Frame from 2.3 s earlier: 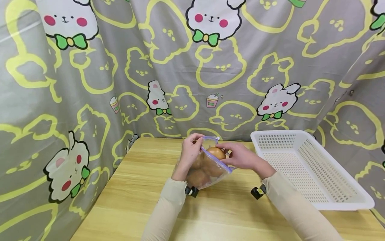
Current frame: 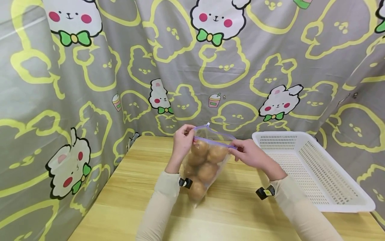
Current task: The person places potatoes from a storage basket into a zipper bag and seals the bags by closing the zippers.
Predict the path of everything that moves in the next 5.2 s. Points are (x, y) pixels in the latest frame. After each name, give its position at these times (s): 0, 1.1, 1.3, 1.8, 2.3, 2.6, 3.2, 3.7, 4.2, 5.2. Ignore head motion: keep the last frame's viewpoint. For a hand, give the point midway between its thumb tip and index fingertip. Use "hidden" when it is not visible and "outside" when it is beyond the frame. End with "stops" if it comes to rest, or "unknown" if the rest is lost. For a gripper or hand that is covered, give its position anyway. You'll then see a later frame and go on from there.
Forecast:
brown potato: (217, 153) (221, 146) (222, 149) (225, 149) (227, 151) (228, 153) (234, 158) (243, 162) (244, 162) hidden
clear zipper bag of potatoes: (206, 163) (216, 157) (216, 157) (219, 157) (221, 158) (221, 159) (224, 160) (226, 160) stops
right hand: (230, 153) (242, 134) (244, 134) (247, 133) (250, 132) (254, 131) (261, 133) (264, 132) (264, 130) (210, 131)

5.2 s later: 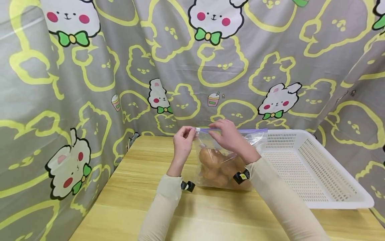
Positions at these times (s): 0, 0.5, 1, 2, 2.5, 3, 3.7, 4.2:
right hand: (209, 130) (202, 131) (202, 132) (202, 133) (209, 135) (209, 135) (219, 135) (232, 134)

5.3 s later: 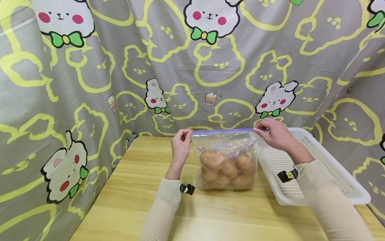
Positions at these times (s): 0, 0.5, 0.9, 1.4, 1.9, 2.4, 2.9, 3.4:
brown potato: (244, 163) (244, 164) (242, 169) (238, 172) (237, 168) (234, 162) stops
clear zipper bag of potatoes: (227, 160) (227, 160) (223, 163) (218, 165) (218, 163) (217, 160) (216, 163) (216, 165)
left hand: (192, 132) (191, 133) (187, 135) (182, 136) (183, 131) (184, 130) (189, 138) (195, 146)
right hand: (256, 131) (265, 133) (262, 138) (257, 140) (251, 132) (245, 128) (239, 138) (234, 148)

